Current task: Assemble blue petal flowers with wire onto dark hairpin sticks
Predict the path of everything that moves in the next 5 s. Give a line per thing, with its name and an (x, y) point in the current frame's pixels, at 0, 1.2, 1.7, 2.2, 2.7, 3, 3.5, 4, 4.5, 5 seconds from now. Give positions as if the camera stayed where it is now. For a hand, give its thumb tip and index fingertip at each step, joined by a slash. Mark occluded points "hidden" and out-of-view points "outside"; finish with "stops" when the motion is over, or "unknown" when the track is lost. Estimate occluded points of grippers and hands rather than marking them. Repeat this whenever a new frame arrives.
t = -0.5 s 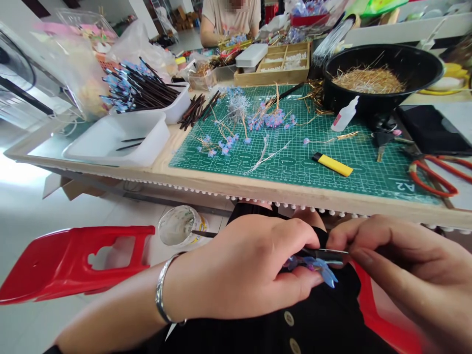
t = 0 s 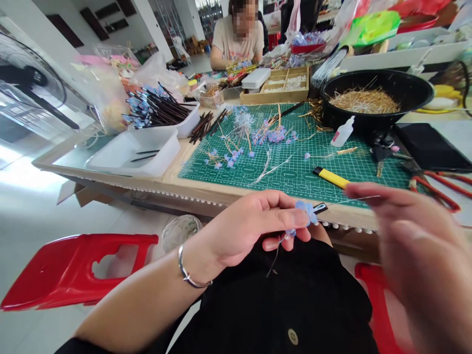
dark hairpin stick with blue flowers: (304, 213) (311, 243) (309, 241) (303, 220) (302, 222) (306, 230) (310, 249) (295, 229) (301, 227) (309, 236)
thin silver wire: (358, 200) (321, 230) (315, 240) (315, 226) (314, 228) (315, 227) hidden hidden hidden (302, 223)
left hand: (320, 216)/(305, 222) (298, 252)/(296, 247) (310, 253)/(313, 227) (314, 219)/(310, 222) (307, 220)/(298, 231) (318, 234)/(300, 237) (297, 261)/(295, 260) (289, 239)/(300, 220) (287, 233)/(296, 215) (298, 250)/(298, 244)
right hand: (386, 221)/(363, 193) (328, 257)/(323, 259) (332, 262)/(318, 255) (321, 250)/(309, 243) (330, 246)/(322, 242) (311, 229)/(309, 235) unknown

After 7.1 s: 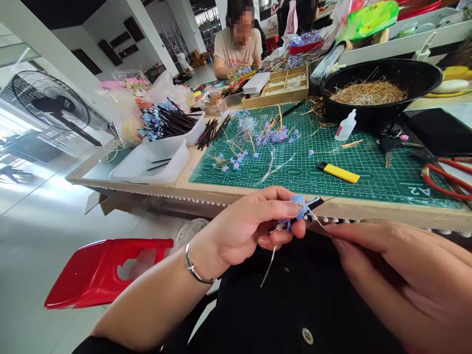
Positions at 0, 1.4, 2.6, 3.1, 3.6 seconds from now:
dark hairpin stick with blue flowers: (298, 208) (292, 215) (328, 276) (294, 232) (287, 220)
thin silver wire: (317, 220) (313, 240) (309, 230) (310, 233) (312, 236)
left hand: (308, 209)/(298, 209) (285, 223)/(293, 204) (312, 281)/(311, 278) (292, 239)/(291, 231) (293, 222)/(280, 220)
right hand: (337, 241)/(322, 234) (328, 268)/(316, 256) (297, 200)/(285, 208) unknown

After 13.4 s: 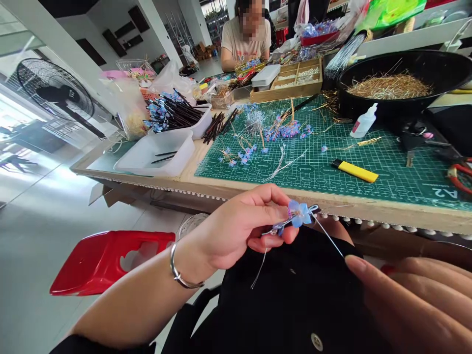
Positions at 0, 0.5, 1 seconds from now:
dark hairpin stick with blue flowers: (297, 213) (339, 281) (291, 210)
left hand: (295, 210)/(287, 214) (323, 257)/(320, 264) (292, 206)/(303, 201)

